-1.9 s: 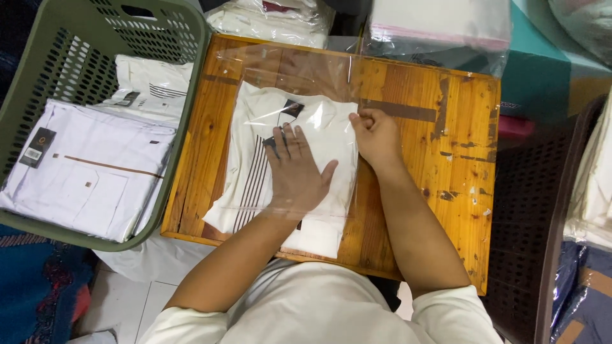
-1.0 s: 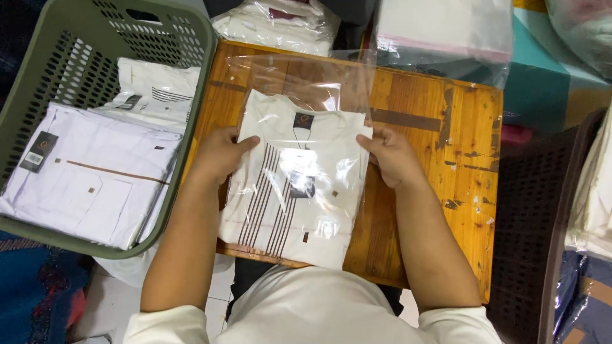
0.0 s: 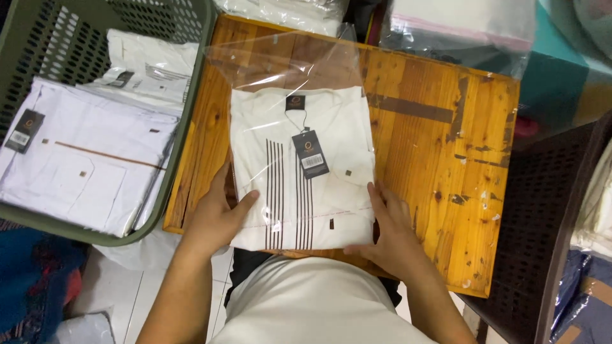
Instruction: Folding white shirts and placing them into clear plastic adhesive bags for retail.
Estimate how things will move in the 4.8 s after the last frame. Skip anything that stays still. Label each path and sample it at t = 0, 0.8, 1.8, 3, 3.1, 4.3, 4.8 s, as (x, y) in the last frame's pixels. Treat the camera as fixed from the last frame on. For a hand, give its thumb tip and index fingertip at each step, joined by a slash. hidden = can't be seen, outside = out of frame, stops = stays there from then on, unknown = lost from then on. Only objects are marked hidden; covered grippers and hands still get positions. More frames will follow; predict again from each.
folded white shirt with dark stripes: (302, 169) (303, 170) (303, 173) (295, 141) (296, 138) (306, 151) (321, 154)
clear plastic adhesive bag: (296, 136) (297, 135) (297, 139) (293, 116) (293, 113) (296, 127) (306, 134)
left hand: (259, 189)/(227, 164) (309, 210)/(312, 200) (277, 261)/(240, 192) (285, 203)/(265, 170) (292, 196)/(275, 166) (255, 213)/(292, 175) (275, 173)/(304, 162)
right hand: (344, 251)/(371, 185) (345, 208)/(345, 205) (343, 255)/(360, 190) (377, 192)/(373, 163) (362, 203)/(377, 167) (334, 194)/(325, 193) (351, 201)/(372, 177)

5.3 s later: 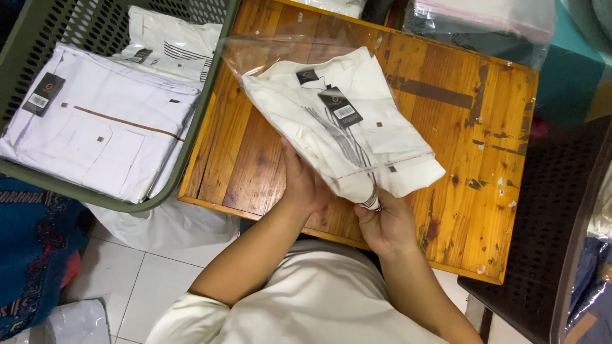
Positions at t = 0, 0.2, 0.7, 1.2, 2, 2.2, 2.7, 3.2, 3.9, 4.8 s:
folded white shirt with dark stripes: (342, 127) (341, 130) (349, 128) (347, 134) (339, 129) (339, 118) (335, 114) (332, 113) (323, 106) (310, 100)
clear plastic adhesive bag: (330, 110) (335, 117) (348, 126) (347, 136) (341, 136) (341, 125) (335, 119) (332, 117) (324, 115) (313, 108)
left hand: (281, 132)/(326, 117) (286, 137)/(335, 118) (284, 140)/(329, 126) (263, 131)/(308, 113) (312, 173)/(322, 169) (307, 148)/(315, 146) (327, 214)/(348, 182) (360, 194)/(365, 181) (251, 63)/(228, 64) (228, 23)/(245, 13)
right hand: (373, 185)/(369, 175) (373, 184)/(373, 170) (373, 174)/(376, 157) (372, 175)/(375, 173) (394, 189)/(425, 189) (336, 207)/(348, 190) (329, 188)/(342, 141) (303, 159)/(318, 117) (284, 126)/(303, 82) (265, 142)/(246, 112)

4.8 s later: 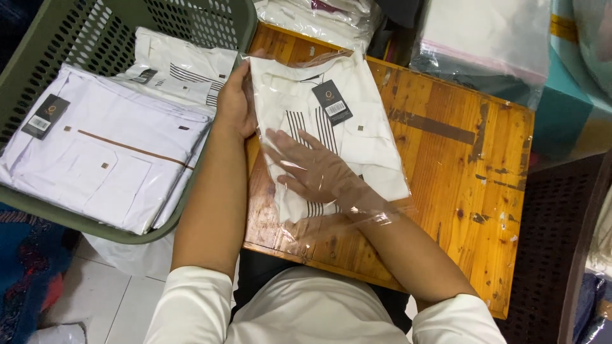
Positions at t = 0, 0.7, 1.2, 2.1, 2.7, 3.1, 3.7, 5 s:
folded white shirt with dark stripes: (325, 136) (325, 134) (326, 135) (319, 140) (315, 142) (317, 141) (314, 140) (318, 152)
clear plastic adhesive bag: (328, 143) (328, 143) (330, 144) (324, 148) (320, 150) (321, 149) (318, 148) (323, 159)
left hand: (249, 60)/(264, 50) (256, 61)/(272, 61) (242, 56)/(288, 50) (233, 101)/(259, 90) (224, 111)/(243, 98) (227, 116)/(241, 102) (221, 120)/(226, 106) (314, 190)/(309, 132)
right hand: (279, 176)/(262, 146) (287, 146)/(323, 107) (305, 155)/(324, 112) (307, 158)/(340, 103) (301, 161)/(331, 98) (305, 155)/(329, 96) (319, 206)/(328, 148) (378, 245)/(383, 209)

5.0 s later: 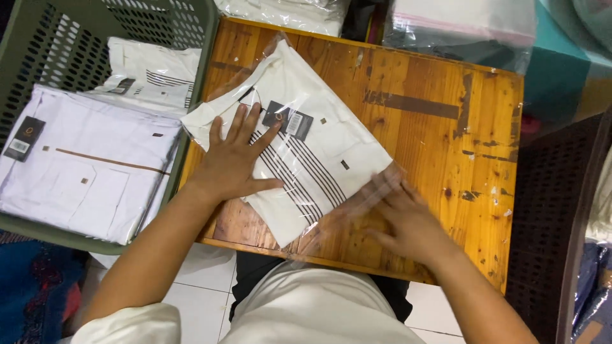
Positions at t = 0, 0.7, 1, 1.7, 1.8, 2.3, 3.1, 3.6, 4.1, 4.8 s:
folded white shirt with dark stripes: (289, 145) (291, 146) (288, 146) (298, 141) (300, 139) (304, 137) (326, 119) (329, 135) (345, 168) (396, 132)
clear plastic adhesive bag: (295, 152) (295, 151) (293, 152) (301, 147) (303, 144) (307, 142) (326, 127) (329, 142) (348, 155) (402, 110)
left hand: (288, 185)/(279, 125) (206, 102)/(203, 102) (260, 47)/(249, 32) (293, 24)/(289, 25) (292, 23)/(300, 9) (303, 52)/(307, 31) (267, 155)/(248, 129) (259, 179)/(261, 151) (212, 149)/(198, 110) (229, 64)/(221, 54)
right hand: (361, 233)/(364, 196) (327, 89)/(331, 88) (318, 100)/(324, 95) (310, 55)/(306, 50) (312, 51)/(314, 51) (319, 33)/(316, 42) (400, 167)/(393, 144) (411, 173)/(397, 159) (497, 162)/(479, 144) outside/(573, 80)

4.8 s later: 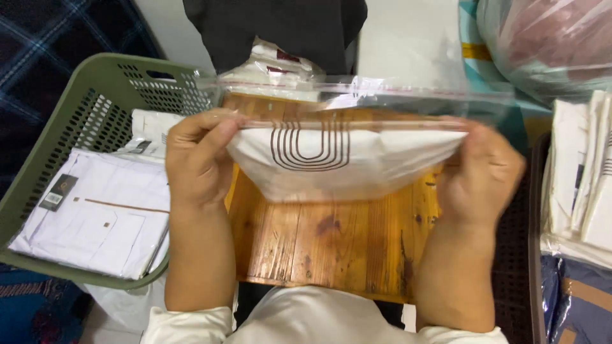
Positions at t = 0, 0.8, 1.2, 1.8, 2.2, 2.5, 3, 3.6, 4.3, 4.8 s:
folded white shirt with dark stripes: (344, 162) (342, 175) (343, 172) (329, 187) (328, 170) (328, 164) (331, 167) (334, 171) (329, 164) (319, 166)
clear plastic adhesive bag: (346, 148) (344, 159) (344, 156) (331, 174) (331, 160) (332, 153) (333, 160) (336, 167) (331, 155) (320, 161)
left hand: (234, 126)/(229, 120) (217, 137)/(228, 136) (212, 142)/(223, 138) (252, 95)/(253, 99) (276, 96)/(277, 95) (273, 100)/(272, 91) (259, 110)/(261, 103) (253, 132)/(254, 126) (277, 109)/(285, 106) (302, 136)/(313, 127)
right hand: (475, 131)/(453, 124) (492, 140)/(470, 141) (501, 152)/(476, 147) (430, 105)/(424, 106) (400, 105)/(393, 105) (409, 106)/(408, 102) (424, 111)/(423, 113) (441, 134)/(442, 128) (410, 99)/(440, 85) (308, 126)/(307, 119)

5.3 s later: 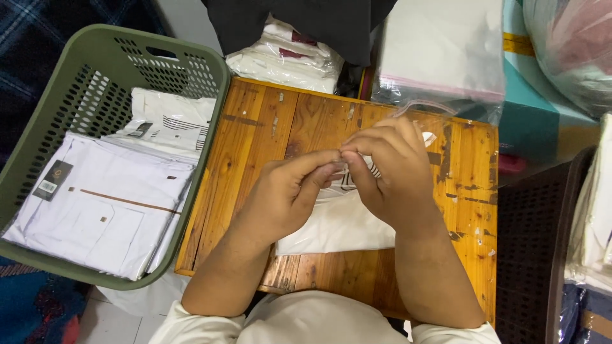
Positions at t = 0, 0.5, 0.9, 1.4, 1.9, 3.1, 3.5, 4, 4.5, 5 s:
folded white shirt with dark stripes: (344, 205) (346, 212) (349, 209) (334, 183) (331, 181) (327, 216) (326, 215) (329, 212) (327, 214) (327, 207)
clear plastic adhesive bag: (346, 199) (348, 205) (349, 202) (334, 177) (330, 174) (329, 208) (328, 206) stops
thin adhesive backing strip: hidden hidden (397, 126) (538, 195) (493, 203) hidden hidden hidden hidden hidden
left hand: (328, 165)/(346, 156) (331, 174)/(352, 164) (315, 167)/(335, 158) (259, 97)/(269, 97) (320, 150)/(307, 127) (359, 171)/(353, 146) (359, 166)/(351, 143) (342, 148)/(337, 141) (283, 130)/(282, 127) (279, 121)/(283, 120)
right hand: (348, 148)/(345, 150) (345, 159)/(341, 162) (438, 115)/(428, 124) (574, 206)/(565, 207) (506, 199)/(511, 213) (370, 131)/(370, 118) (365, 130)/(365, 130) (386, 107)/(397, 94) (394, 146)/(398, 141) (404, 133)/(401, 133)

